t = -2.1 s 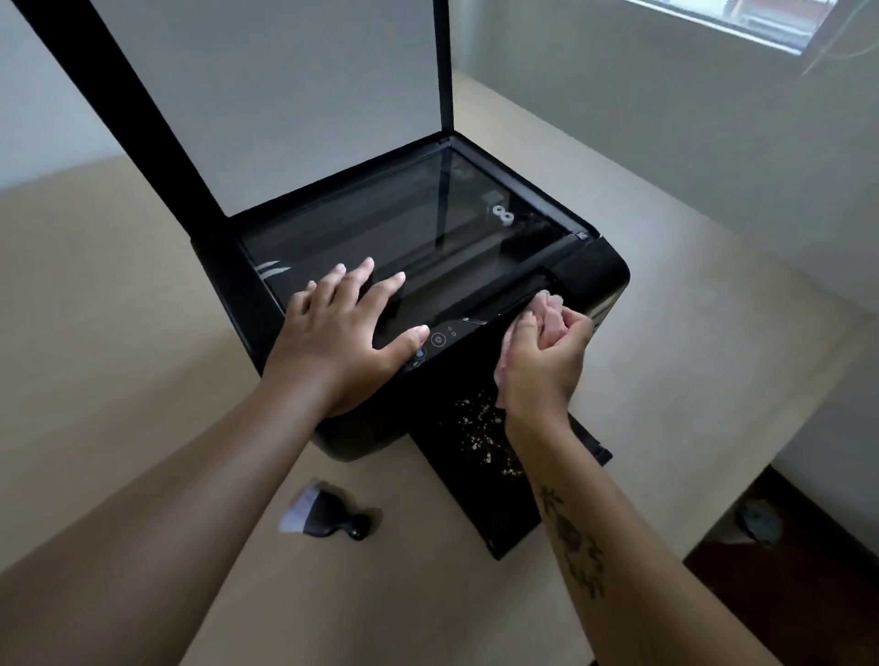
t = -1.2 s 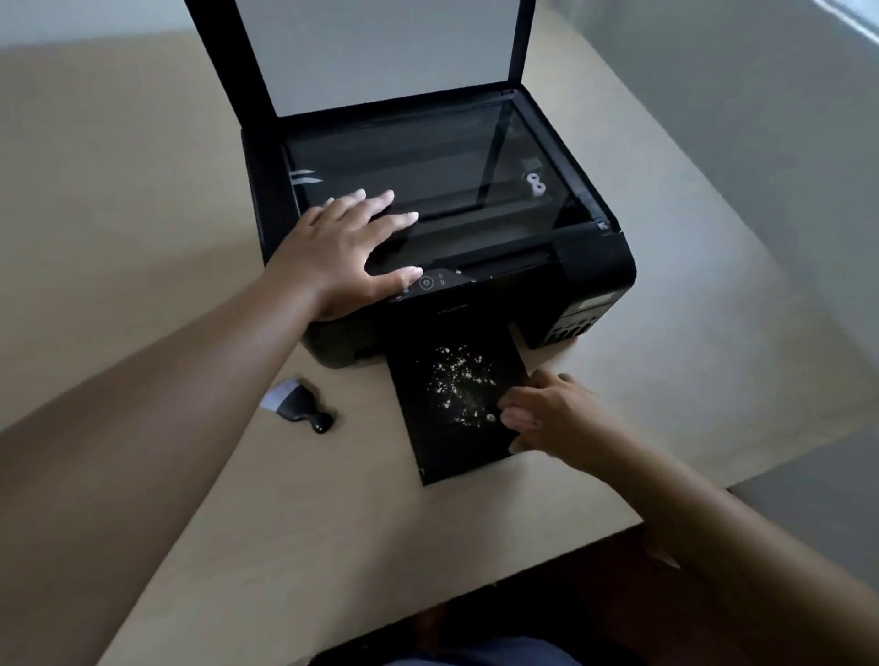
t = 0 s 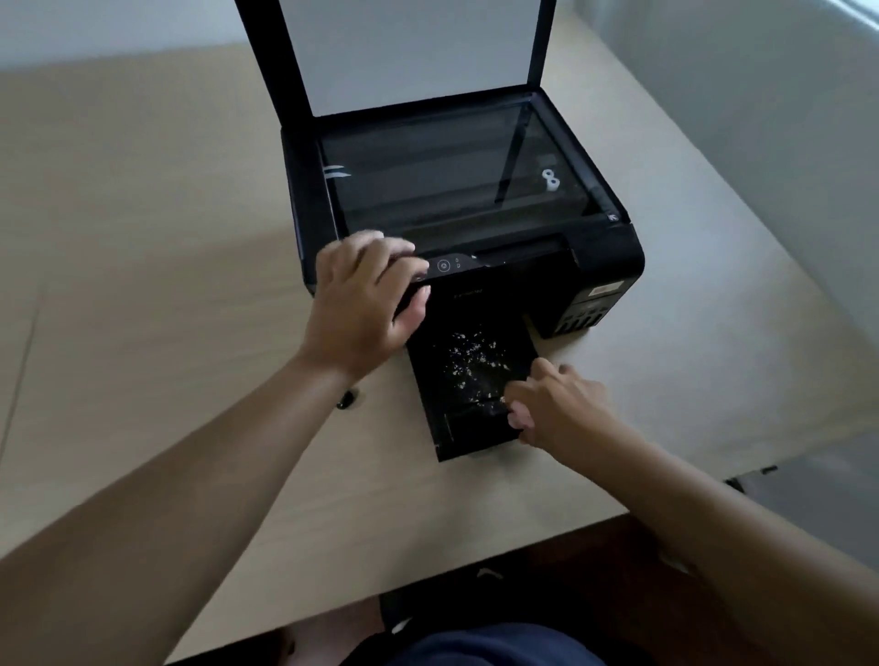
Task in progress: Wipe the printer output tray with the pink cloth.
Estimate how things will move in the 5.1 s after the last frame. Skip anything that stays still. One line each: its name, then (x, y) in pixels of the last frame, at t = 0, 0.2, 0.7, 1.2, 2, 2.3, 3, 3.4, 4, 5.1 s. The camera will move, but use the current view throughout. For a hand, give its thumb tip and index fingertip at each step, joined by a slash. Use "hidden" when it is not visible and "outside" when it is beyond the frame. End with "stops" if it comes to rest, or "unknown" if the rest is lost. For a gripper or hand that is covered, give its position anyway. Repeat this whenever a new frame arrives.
pink cloth: (521, 416) (528, 436) (572, 394) (487, 322) (475, 326) (452, 329) (505, 374) (490, 374) (483, 405) (506, 401)
black printer output tray: (475, 384) (474, 385) (478, 391) (458, 380) stops
left hand: (422, 287)/(414, 268) (453, 431)/(446, 403) (460, 484)/(462, 466) (377, 322)/(381, 307) (381, 234)/(379, 200) (389, 239)/(378, 199) stops
right hand: (517, 418)/(514, 406) (521, 432)/(519, 415) (549, 399)/(558, 383) (487, 320)/(493, 308) (473, 331)/(463, 321) (456, 336)/(448, 328) (508, 405)/(492, 376) (483, 397)/(482, 385) (488, 406)/(481, 404) (501, 400)/(499, 395)

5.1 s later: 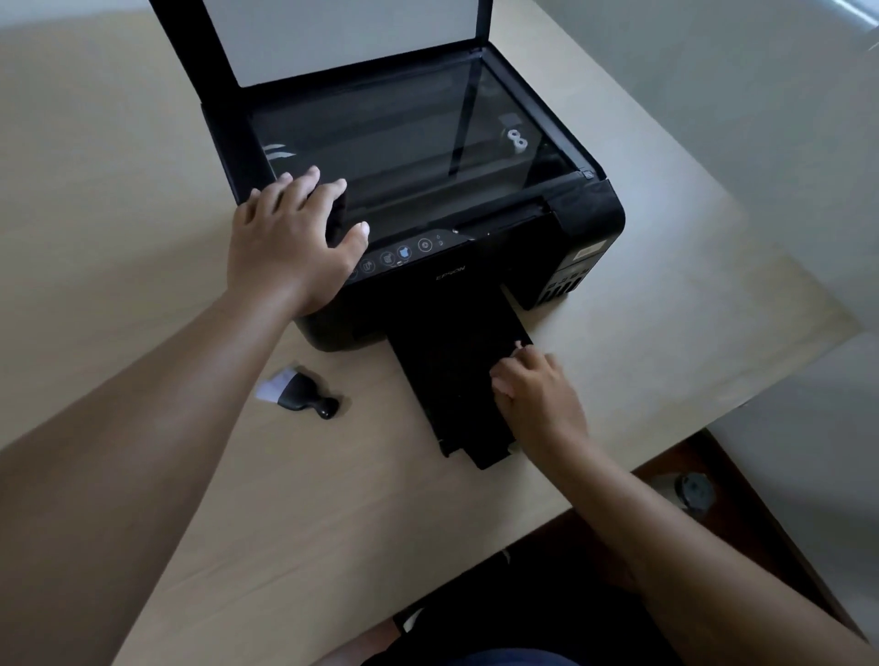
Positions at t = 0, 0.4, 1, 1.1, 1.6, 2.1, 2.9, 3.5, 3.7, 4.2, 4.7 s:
pink cloth: (505, 379) (507, 387) (519, 374) (524, 365) (511, 385) (519, 409) (426, 340) (433, 380) (496, 315) (449, 372) (303, 484)
left hand: (362, 224)/(339, 178) (362, 224)/(339, 179) (362, 225)/(340, 181) (361, 226)/(338, 180) (363, 225)/(340, 181) (363, 223)/(340, 179) (362, 224)/(340, 180) (362, 224)/(340, 180) (361, 224)/(340, 180) (353, 224)/(335, 188) (243, 514)/(202, 486)
right hand: (500, 379)/(496, 374) (512, 385)/(503, 386) (511, 364)/(518, 360) (522, 356)/(529, 356) (512, 379)/(512, 382) (527, 397)/(528, 408) (420, 351)/(418, 328) (455, 396)/(435, 388) (508, 332)/(494, 308) (474, 393)/(459, 344) (312, 498)/(277, 441)

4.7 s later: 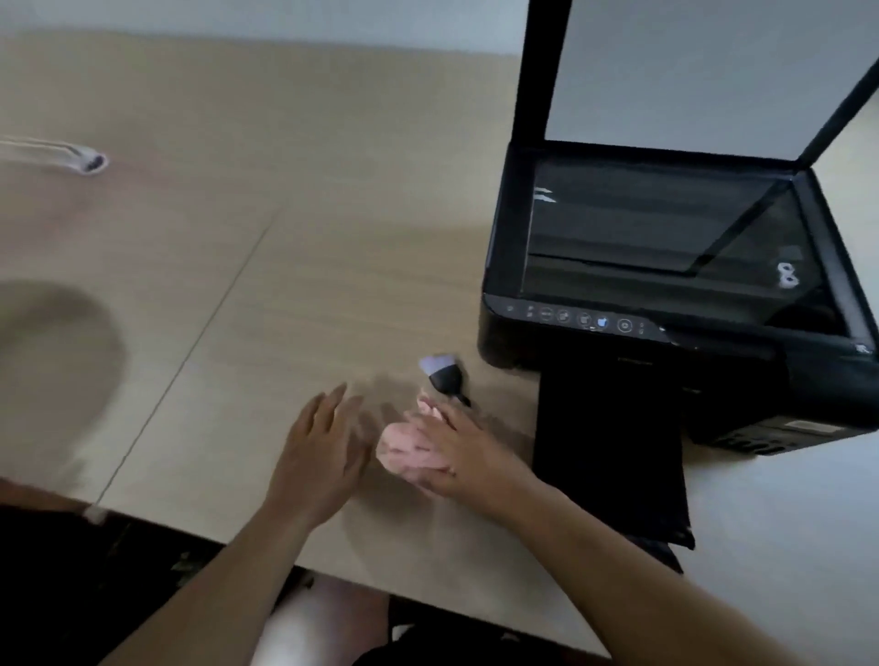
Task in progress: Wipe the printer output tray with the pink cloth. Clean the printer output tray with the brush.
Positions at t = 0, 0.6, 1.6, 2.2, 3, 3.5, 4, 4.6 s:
pink cloth: (408, 448) (412, 467) stops
small black-handled brush: (445, 378) (493, 397) (655, 437) (645, 504) (565, 482) (732, 582) (676, 513) (587, 488)
left hand: (364, 438)/(352, 400) (376, 335)/(381, 314) (593, 280)/(584, 245) stops
right hand: (411, 462)/(413, 404) (503, 402)/(507, 398) (657, 434)/(663, 458) (658, 494)/(664, 521) (571, 476)/(577, 486) (768, 567)/(764, 598) (692, 518)/(680, 532) (595, 487)/(595, 502)

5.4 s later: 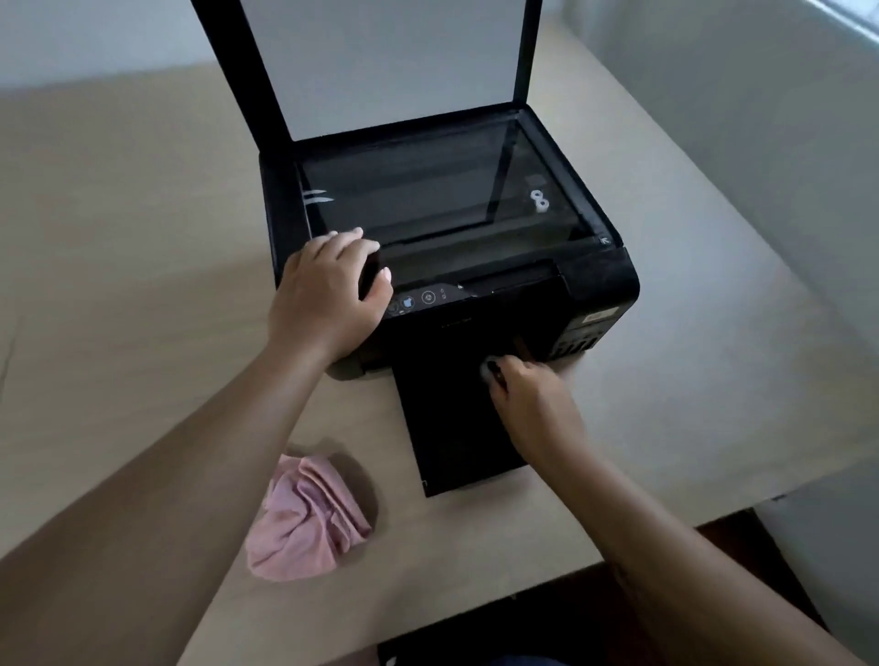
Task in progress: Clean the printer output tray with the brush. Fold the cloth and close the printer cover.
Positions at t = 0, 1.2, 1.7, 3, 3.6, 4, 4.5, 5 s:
pink cloth: (306, 519) (192, 522) (150, 549) (182, 532) (116, 588) (96, 530) hidden hidden
small black-handled brush: (493, 371) (292, 427) (292, 427) (292, 427) (292, 427) (292, 427) hidden hidden
printer scanner lid: (385, 62) (385, 62) (385, 62) (385, 62) (385, 62) (385, 62) (380, 108) (389, 146)
left hand: (383, 273)/(373, 247) (118, 512)/(114, 525) (116, 658)/(101, 665) (62, 601)/(51, 600) (93, 608)/(102, 561) (104, 394)/(108, 388) outside outside
right hand: (493, 370)/(501, 372) (202, 462)/(203, 464) (273, 505)/(266, 510) (268, 455)/(290, 435) (119, 606)/(111, 595) (235, 201)/(231, 214) outside outside

